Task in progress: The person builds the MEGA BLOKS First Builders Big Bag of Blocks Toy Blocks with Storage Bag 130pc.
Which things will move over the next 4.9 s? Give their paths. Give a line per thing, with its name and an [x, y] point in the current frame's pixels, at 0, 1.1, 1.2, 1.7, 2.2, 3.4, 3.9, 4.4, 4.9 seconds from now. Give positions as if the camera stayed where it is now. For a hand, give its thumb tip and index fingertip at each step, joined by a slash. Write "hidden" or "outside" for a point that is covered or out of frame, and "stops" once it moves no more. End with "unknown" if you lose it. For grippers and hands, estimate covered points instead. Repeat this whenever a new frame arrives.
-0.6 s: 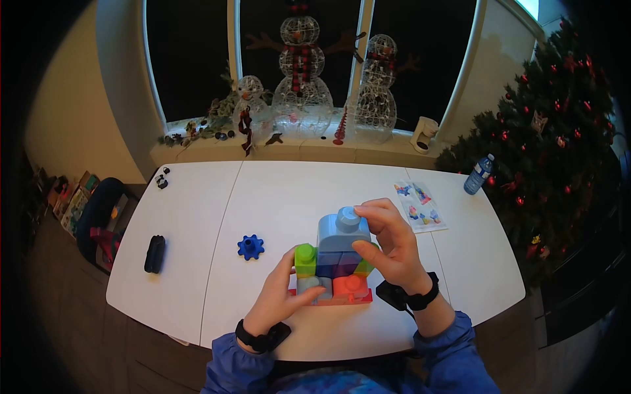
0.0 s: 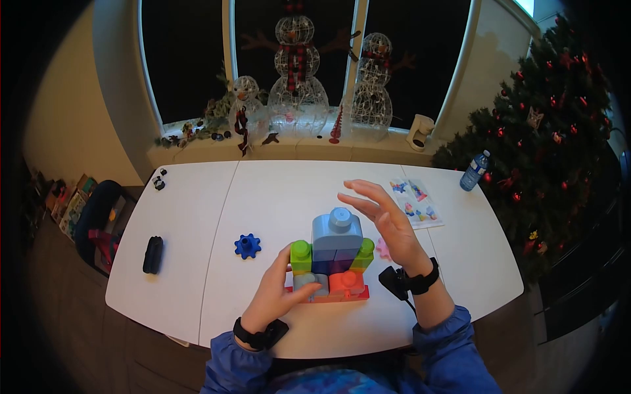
dark blue gear piece: [247, 245] [247, 245] [247, 245] [247, 245] [247, 245] [253, 260] [299, 311] [309, 304] [310, 299]
left hand: [318, 285]/[300, 243] [318, 286]/[301, 243] [317, 286]/[301, 243] [318, 286]/[301, 244] [318, 284]/[301, 243] [258, 272]/[252, 255] [311, 326]/[297, 286] [313, 321]/[302, 290] [318, 315]/[296, 250]
right hand: [376, 216]/[352, 188] [339, 213]/[338, 191] [348, 200]/[343, 176] [348, 200]/[334, 192] [336, 221]/[335, 196] [360, 258]/[357, 240] stops

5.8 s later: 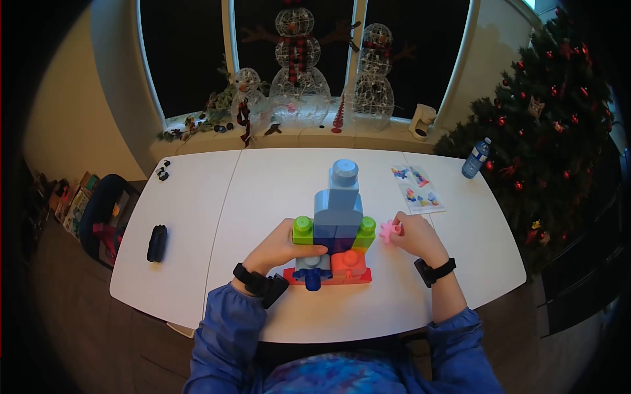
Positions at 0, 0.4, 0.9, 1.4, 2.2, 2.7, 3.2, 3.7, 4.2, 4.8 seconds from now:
multicolored block tower: [333, 239] [333, 239] [333, 240] [333, 239] [334, 239] [333, 238] [333, 237] [334, 205] [334, 191] [334, 187]
small light blue block: [344, 182] [344, 182] [344, 182] [344, 182] [344, 182] [344, 182] [343, 180] [342, 146] [340, 133] [341, 134]
dark blue gear piece: [313, 277] [313, 277] [313, 277] [313, 277] [313, 277] [313, 277] [313, 274] [314, 235] [314, 219] [315, 217]
pink gear piece: [390, 231] [354, 287] [346, 281] [348, 279] [348, 277] [346, 272] [350, 275] [349, 236] [347, 220] [349, 217]
left hand: [325, 251]/[326, 235] [324, 249]/[324, 238] [324, 249]/[325, 238] [324, 250]/[325, 238] [324, 249]/[325, 238] [324, 247]/[324, 238] [316, 293]/[292, 216] [318, 250]/[300, 184] [318, 233]/[302, 174] [141, 272]/[119, 246]
right hand: [387, 235]/[397, 227] [356, 300]/[368, 293] [347, 291]/[357, 290] [349, 292]/[353, 290] [349, 286]/[357, 288] [350, 282]/[353, 282] [358, 283]/[374, 216] [352, 244]/[362, 184] [349, 229]/[358, 176] [532, 250]/[542, 230]

